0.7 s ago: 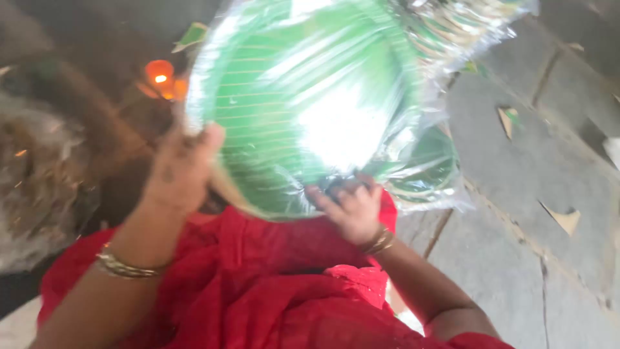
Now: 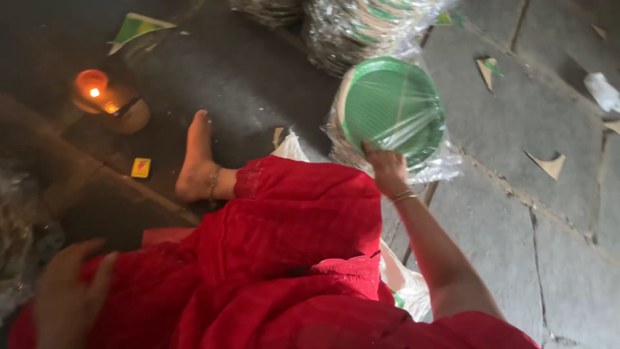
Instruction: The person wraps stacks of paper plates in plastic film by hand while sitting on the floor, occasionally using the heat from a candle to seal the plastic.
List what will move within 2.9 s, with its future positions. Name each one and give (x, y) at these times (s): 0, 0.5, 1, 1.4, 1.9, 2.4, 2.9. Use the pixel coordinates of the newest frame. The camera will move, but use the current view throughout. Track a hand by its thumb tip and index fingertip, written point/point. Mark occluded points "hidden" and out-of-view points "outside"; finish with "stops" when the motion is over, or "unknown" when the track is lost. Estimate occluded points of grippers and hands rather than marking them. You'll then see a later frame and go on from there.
plastic-wrapped pack of green paper plates: (391, 113) (414, 118) (403, 126) stops
left hand: (111, 256)/(97, 245) (75, 274)/(59, 278) (86, 278)/(72, 281) (96, 279)/(77, 275) outside outside outside
right hand: (373, 163)/(366, 140) (403, 167)/(389, 147) (396, 153)/(400, 124) (410, 153)/(417, 130) unknown

